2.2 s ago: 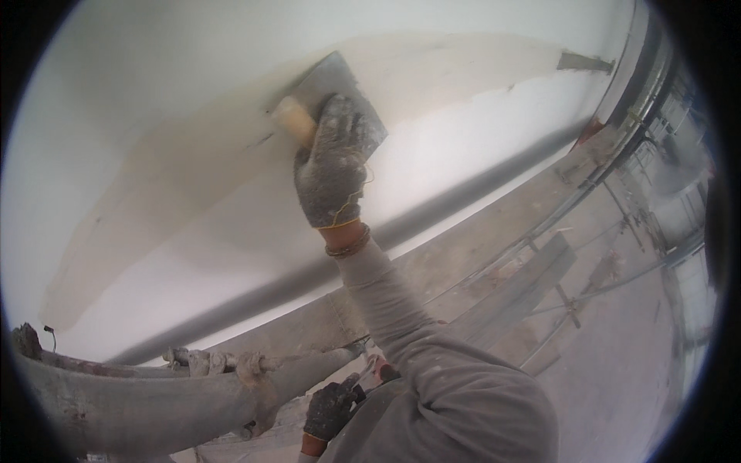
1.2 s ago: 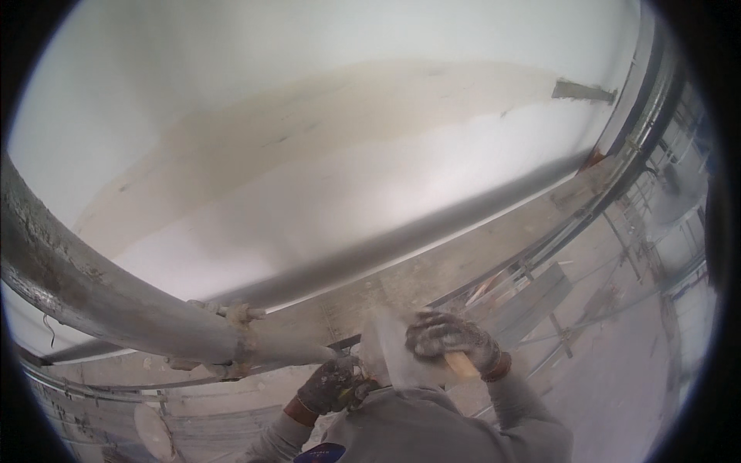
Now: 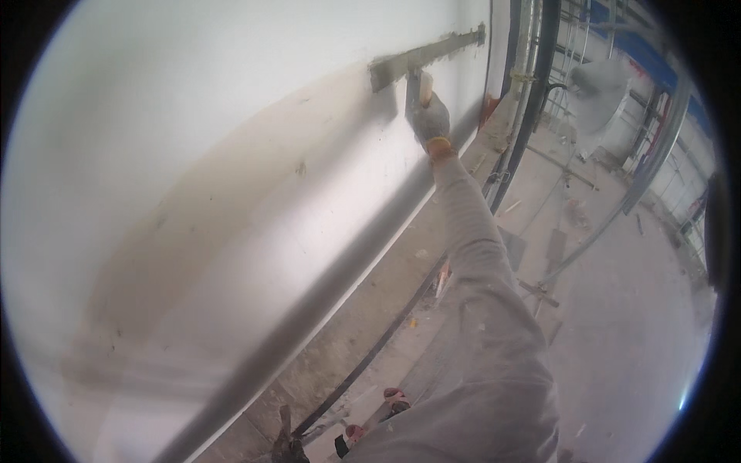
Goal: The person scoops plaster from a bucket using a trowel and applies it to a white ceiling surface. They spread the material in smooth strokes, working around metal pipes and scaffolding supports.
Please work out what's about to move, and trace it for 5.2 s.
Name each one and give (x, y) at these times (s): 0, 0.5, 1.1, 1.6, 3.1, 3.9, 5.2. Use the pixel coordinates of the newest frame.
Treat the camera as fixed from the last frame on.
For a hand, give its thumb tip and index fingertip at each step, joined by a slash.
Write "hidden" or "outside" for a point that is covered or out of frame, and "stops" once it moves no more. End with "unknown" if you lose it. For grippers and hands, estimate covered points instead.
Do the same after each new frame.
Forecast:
rectangular steel trowel with wooden handle: (417, 93) (409, 133) (397, 217) outside outside outside outside
wide triangular putty knife: (286, 422) (298, 427) (317, 435) outside hidden hidden outside
left hand: (295, 438)/(288, 428) (304, 448)/(297, 442) (320, 458)/(317, 455) outside unknown
right hand: (417, 101)/(420, 95) (404, 147)/(410, 133) (383, 225)/(386, 217) outside outside outside outside

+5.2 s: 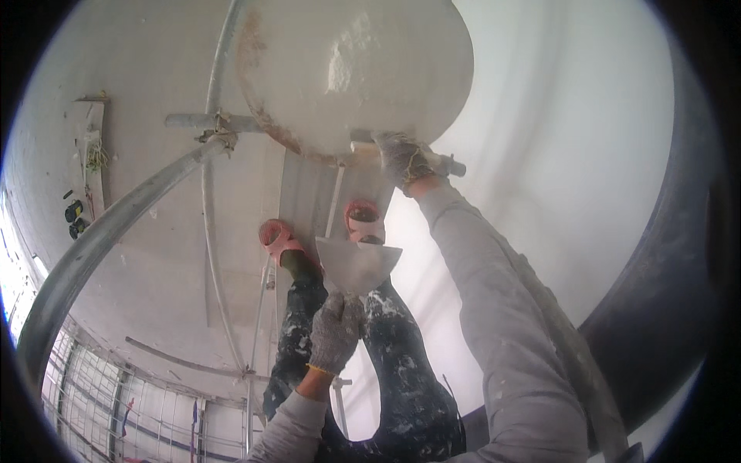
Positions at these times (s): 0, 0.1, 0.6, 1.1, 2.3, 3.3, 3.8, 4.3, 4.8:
rectangular steel trowel with wooden handle: (382, 142) (390, 114) (382, 138) (383, 327) (364, 109) (485, 363) hidden hidden outside
wide triangular putty knife: (355, 266) (360, 268) (350, 251) (317, 281) (341, 295) (287, 443) hidden hidden outside
left hand: (355, 301)/(358, 311) (356, 303)/(359, 313) (340, 287)/(346, 285) (301, 309)/(308, 300) (329, 334)/(339, 336) outside/(288, 461) unknown
right hand: (384, 153)/(377, 139) (385, 125)/(380, 104) (388, 140)/(394, 134) (405, 356)/(383, 339) (357, 113)/(356, 98) (471, 406)/(470, 366) unknown

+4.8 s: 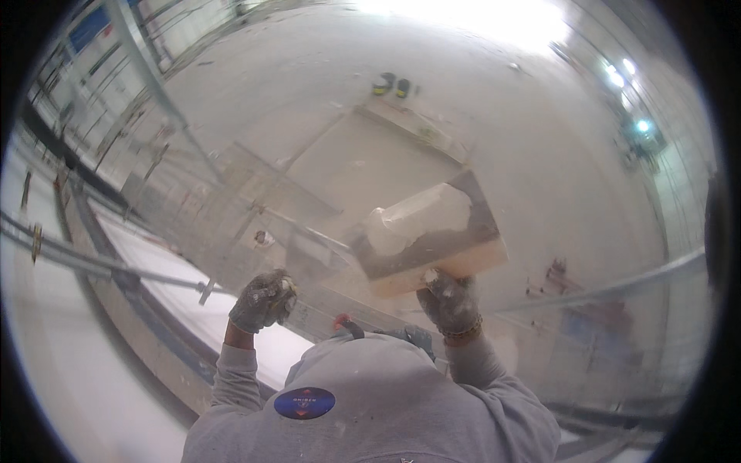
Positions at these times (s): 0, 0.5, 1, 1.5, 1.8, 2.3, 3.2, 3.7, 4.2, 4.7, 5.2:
rectangular steel trowel with wooden handle: (428, 235) (298, 268) (204, 239) (166, 174) (141, 177) (120, 167) (96, 139) (107, 128) (75, 152) (34, 185) (26, 193)
wide triangular putty knife: (313, 257) (239, 290) (168, 221) (144, 232) (123, 199) (98, 192) (104, 171) (89, 160) (68, 185) (68, 211) (71, 217)
left hand: (286, 283)/(293, 285) (214, 324)/(223, 311) (165, 258)/(155, 235) (131, 258)/(140, 256) (110, 228)/(118, 223) (104, 201)/(102, 198) (106, 175)/(107, 174) (88, 169)/(91, 167) (70, 188)/(72, 187) (70, 206)/(72, 205) (75, 207)/(77, 208)
right hand: (423, 283)/(424, 262) (310, 276)/(289, 256) (209, 213)/(204, 222) (170, 198)/(169, 191) (139, 189)/(129, 184) (122, 148)/(124, 152) (97, 130)/(97, 133) (108, 121)/(107, 122) (77, 146)/(77, 148) (36, 182)/(35, 183) (27, 195)/(26, 195)

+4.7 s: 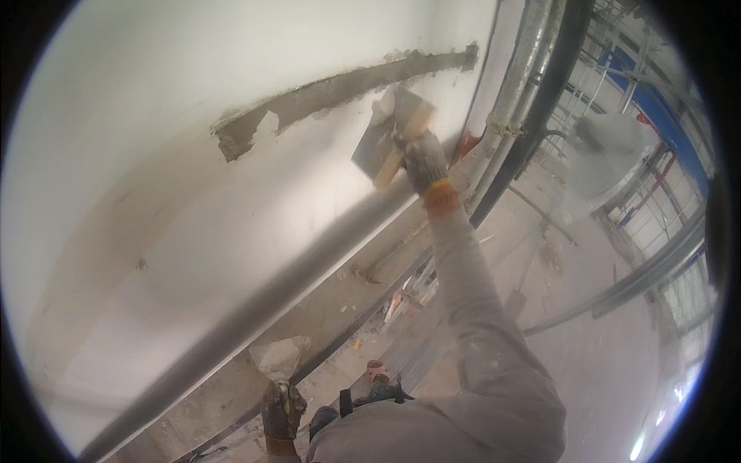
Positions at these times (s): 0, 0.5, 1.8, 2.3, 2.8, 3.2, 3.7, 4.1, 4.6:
rectangular steel trowel with wooden handle: (391, 137) (359, 100) (371, 83) (166, 197) (252, 374) (340, 302) (388, 308) (400, 113) (325, 98)
wide triangular putty knife: (280, 359) (271, 364) (239, 382) (232, 403) (221, 386) (251, 345) (320, 285) (337, 296) (296, 322)
left hand: (277, 386)/(286, 387) (280, 393)/(282, 394) (245, 413)/(249, 412) (233, 429)/(245, 428) (206, 427)/(220, 413) (272, 389)/(261, 372) (323, 318)/(316, 302) (350, 323)/(350, 323) (311, 347)/(313, 347)
right hand: (399, 145)/(400, 136) (349, 106)/(359, 96) (362, 99)/(375, 85) (169, 231)/(177, 191) (267, 386)/(242, 368) (353, 300)/(346, 292) (410, 276)/(396, 282) (406, 112)/(404, 111) (319, 119)/(341, 86)

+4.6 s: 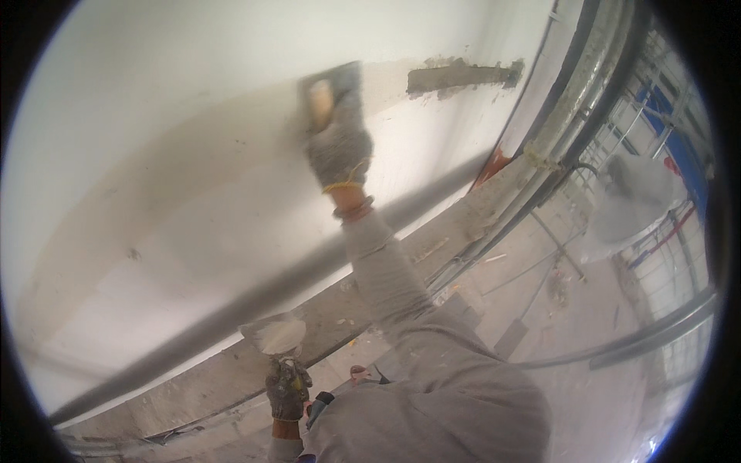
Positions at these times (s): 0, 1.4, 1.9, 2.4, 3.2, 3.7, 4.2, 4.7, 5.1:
rectangular steel trowel with wooden handle: (332, 102) (403, 93) (308, 111) (146, 294) (328, 349) (412, 305) (443, 185) (458, 87) (375, 96)
wide triangular putty knife: (277, 336) (232, 360) (230, 378) (197, 391) (241, 315) (355, 288) (361, 274) (308, 306) (278, 331)
left hand: (288, 364)/(290, 362) (244, 389)/(249, 387) (242, 406)/(244, 403) (201, 415)/(211, 416) (274, 368)/(265, 352) (361, 320)/(354, 295) (370, 305)/(370, 303) (315, 336)/(315, 332) (284, 360)/(285, 356)
right hand: (323, 126)/(353, 90) (383, 108)/(392, 107) (294, 125)/(323, 88) (149, 305)/(149, 274) (355, 329)/(341, 327) (438, 280)/(427, 279) (469, 184)/(459, 176) (449, 87)/(456, 84) (366, 115)/(381, 95)

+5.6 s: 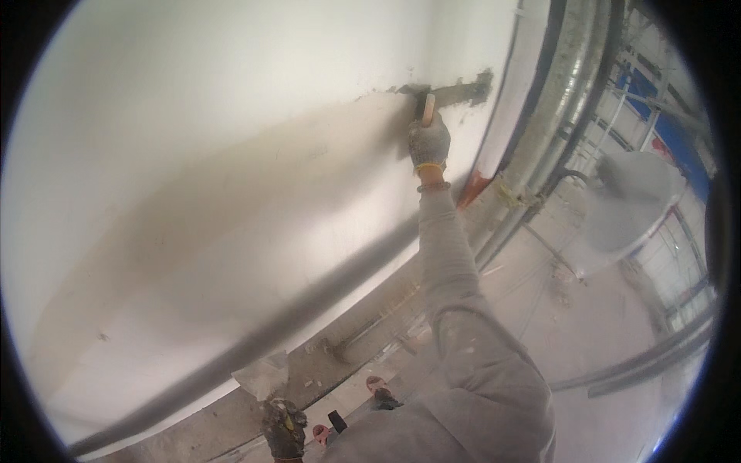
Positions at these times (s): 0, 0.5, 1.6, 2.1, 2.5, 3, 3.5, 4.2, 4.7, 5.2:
rectangular steel trowel with wooden handle: (425, 116) (298, 188) (382, 308) (408, 269) (416, 274) (432, 129) (410, 113) (412, 106) (464, 89) (461, 104)
wide triangular putty knife: (264, 377) (291, 361) (307, 342) (308, 263) (325, 272) (281, 317) (283, 336) (297, 336) (298, 329) (290, 330)
left hand: (278, 404)/(280, 399) (305, 393)/(308, 390) (302, 373)/(317, 366) (337, 315)/(329, 307) (353, 308)/(345, 305) (304, 346)/(304, 344) (310, 357)/(311, 362) (324, 359)/(330, 367) (323, 356)/(326, 363) (317, 357)/(319, 359)
right hand: (420, 123)/(431, 109) (316, 198)/(329, 164) (366, 310)/(350, 286) (435, 257)/(420, 254) (451, 262)/(438, 254) (421, 147)/(443, 118) (415, 133)/(429, 107) (419, 124)/(434, 100) (449, 99)/(457, 94) (452, 111)/(460, 106)

